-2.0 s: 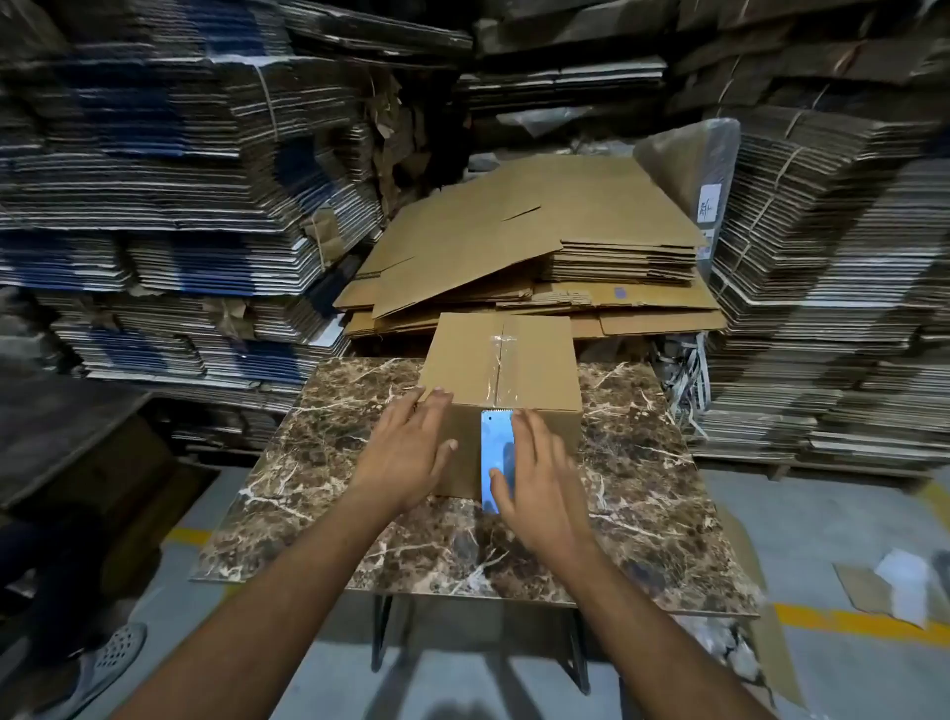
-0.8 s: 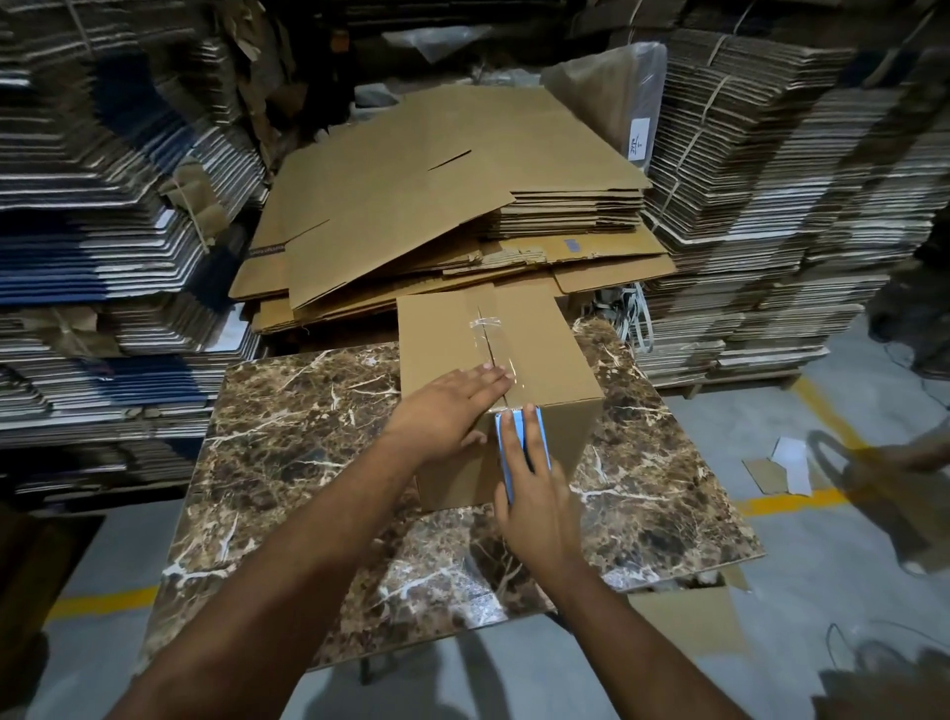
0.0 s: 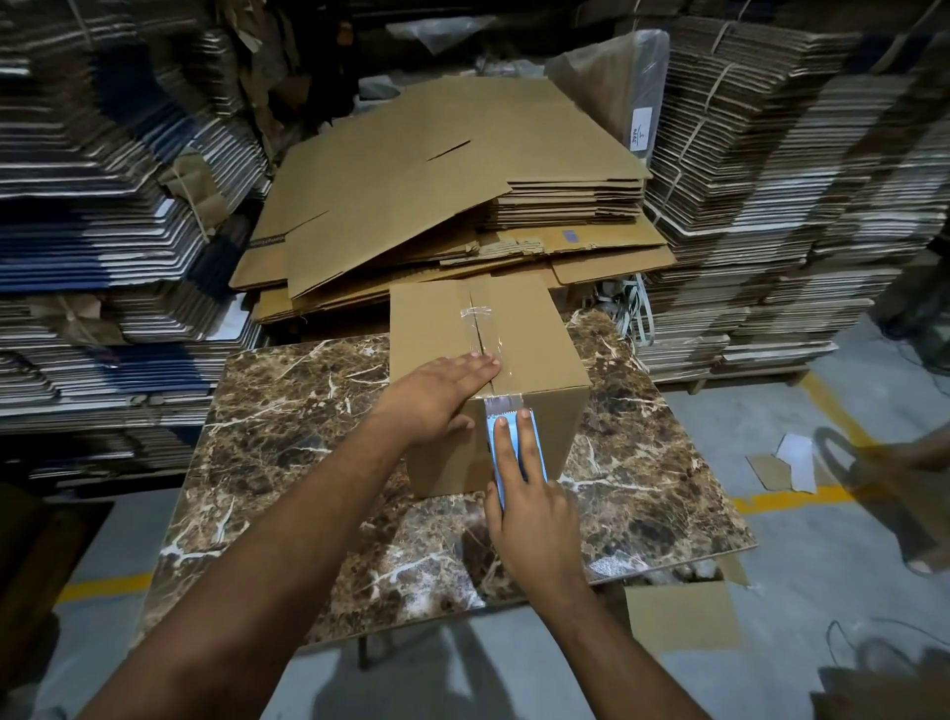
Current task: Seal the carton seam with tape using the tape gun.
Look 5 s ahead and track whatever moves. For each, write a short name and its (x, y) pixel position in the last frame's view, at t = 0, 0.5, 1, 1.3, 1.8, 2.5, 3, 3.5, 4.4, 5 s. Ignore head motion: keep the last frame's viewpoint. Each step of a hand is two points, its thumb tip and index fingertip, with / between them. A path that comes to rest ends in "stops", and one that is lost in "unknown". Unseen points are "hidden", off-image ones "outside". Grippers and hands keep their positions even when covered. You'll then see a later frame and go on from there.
blue tape gun with clear tape roll: (514, 453) (516, 464) (519, 467) (517, 477) (506, 486) (524, 486) (524, 483) (509, 493) (511, 505) (526, 530)
left hand: (473, 417)/(497, 355) (473, 421)/(498, 357) (471, 422)/(497, 358) (471, 415)/(495, 358) (505, 417)/(498, 367) (502, 411)/(497, 366) (505, 411)/(498, 365) (507, 416)/(499, 368) (504, 410)/(495, 367) (514, 413)/(487, 363)
right hand: (496, 486)/(508, 417) (496, 497)/(513, 435) (495, 500)/(514, 437) (498, 508)/(511, 448) (506, 505)/(519, 432) (526, 483)/(520, 421) (519, 478)/(520, 418) (508, 497)/(523, 435) (505, 499)/(516, 446) (531, 530)/(538, 473)

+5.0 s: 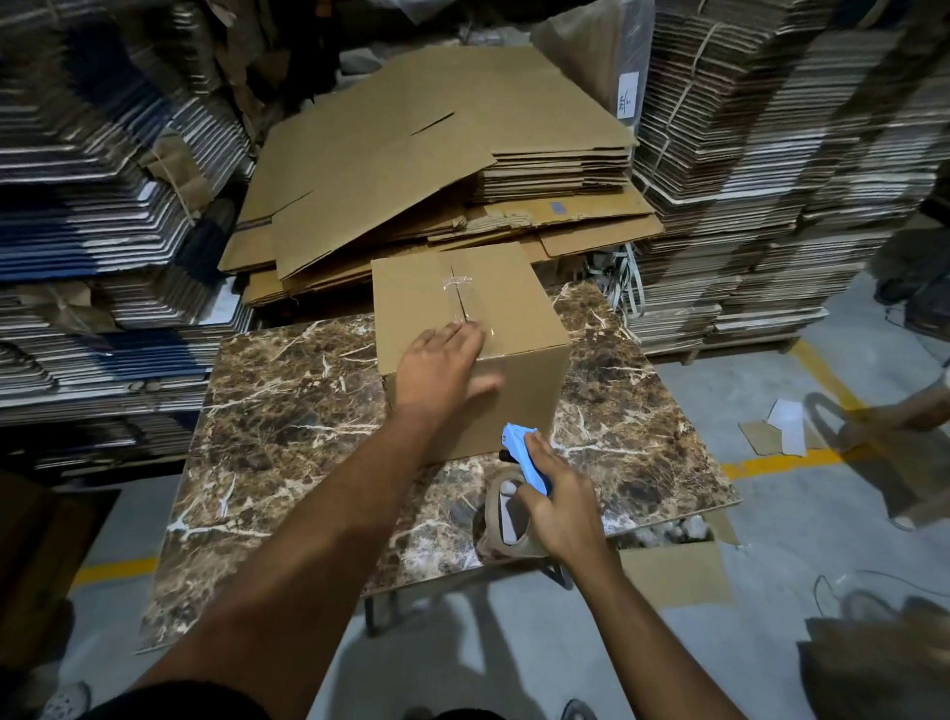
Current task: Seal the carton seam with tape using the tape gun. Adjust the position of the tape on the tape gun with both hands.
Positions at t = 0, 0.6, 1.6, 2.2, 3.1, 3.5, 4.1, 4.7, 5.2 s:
blue tape gun with clear tape roll: (515, 490) (520, 475) (447, 360) (475, 274) (463, 292) stops
left hand: (501, 381)/(474, 333) (484, 405)/(476, 332) (440, 400)/(420, 331) (474, 309)/(451, 245) (445, 346)/(451, 311) (449, 332)/(453, 325) (448, 338)/(451, 329) (455, 342)/(459, 334) (458, 348)/(462, 340)
right hand: (520, 489)/(526, 437) (518, 478)/(536, 421) (433, 406)/(483, 307) (483, 324)/(493, 247) (479, 349)/(478, 314) (469, 337)/(477, 324) (473, 339)/(473, 333) (470, 339)/(472, 341) (475, 352)/(478, 325)

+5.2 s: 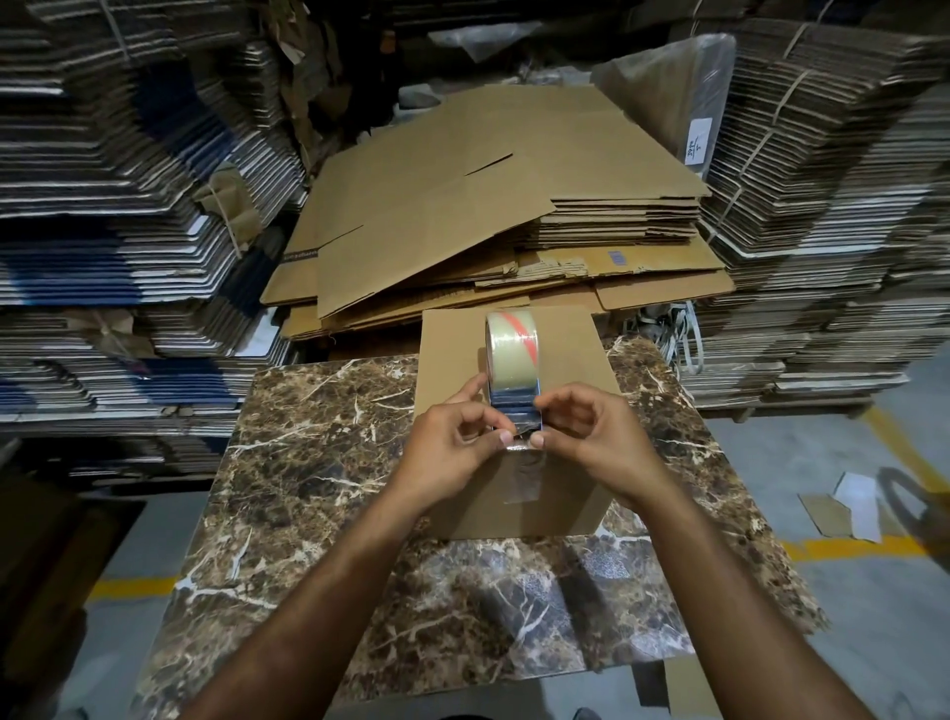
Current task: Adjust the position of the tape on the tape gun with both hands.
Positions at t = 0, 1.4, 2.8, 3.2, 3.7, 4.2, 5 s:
left hand: (510, 437)/(516, 431) (509, 424)/(512, 416) (500, 418)/(500, 421) (520, 430)/(518, 439) (519, 440)/(494, 433) (523, 438)/(487, 418) (485, 423)/(490, 420)
right hand: (531, 445)/(535, 411) (539, 422)/(534, 425) (540, 412)/(540, 429) (543, 423)/(542, 437) (544, 432)/(574, 417) (528, 436)/(563, 420) (551, 389)/(539, 388)

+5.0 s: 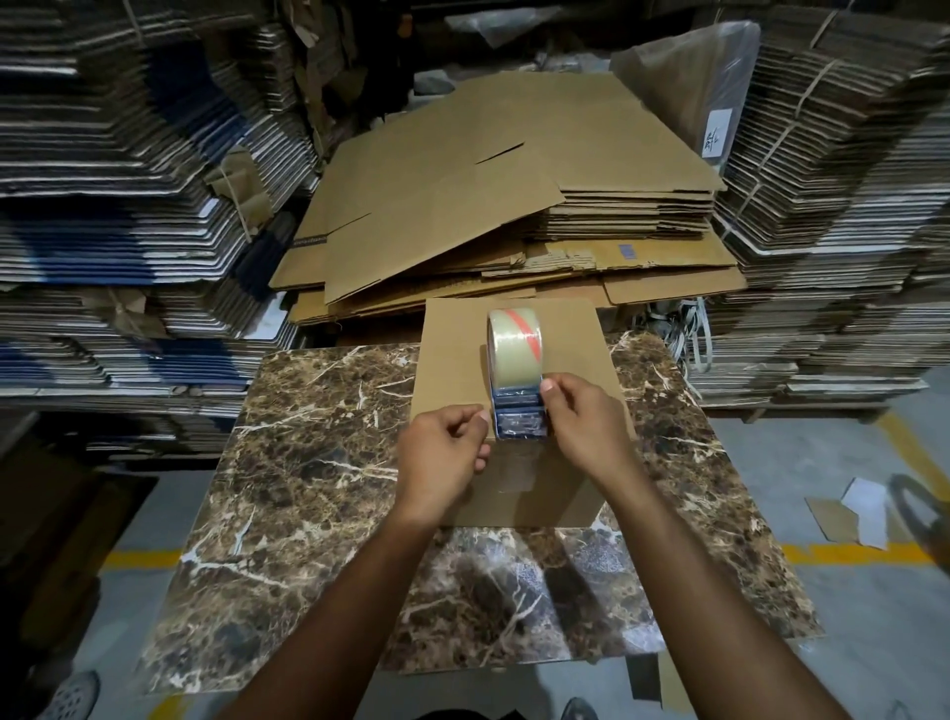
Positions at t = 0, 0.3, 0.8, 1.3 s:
blue tape gun with clear tape roll: (517, 373) (465, 382) (308, 461) (298, 482)
left hand: (480, 412)/(486, 409) (443, 429)/(442, 417) (287, 516)/(283, 503) (285, 529)/(286, 522)
right hand: (548, 381)/(536, 379) (477, 413)/(469, 394) (312, 498)/(311, 477) (310, 523)/(299, 502)

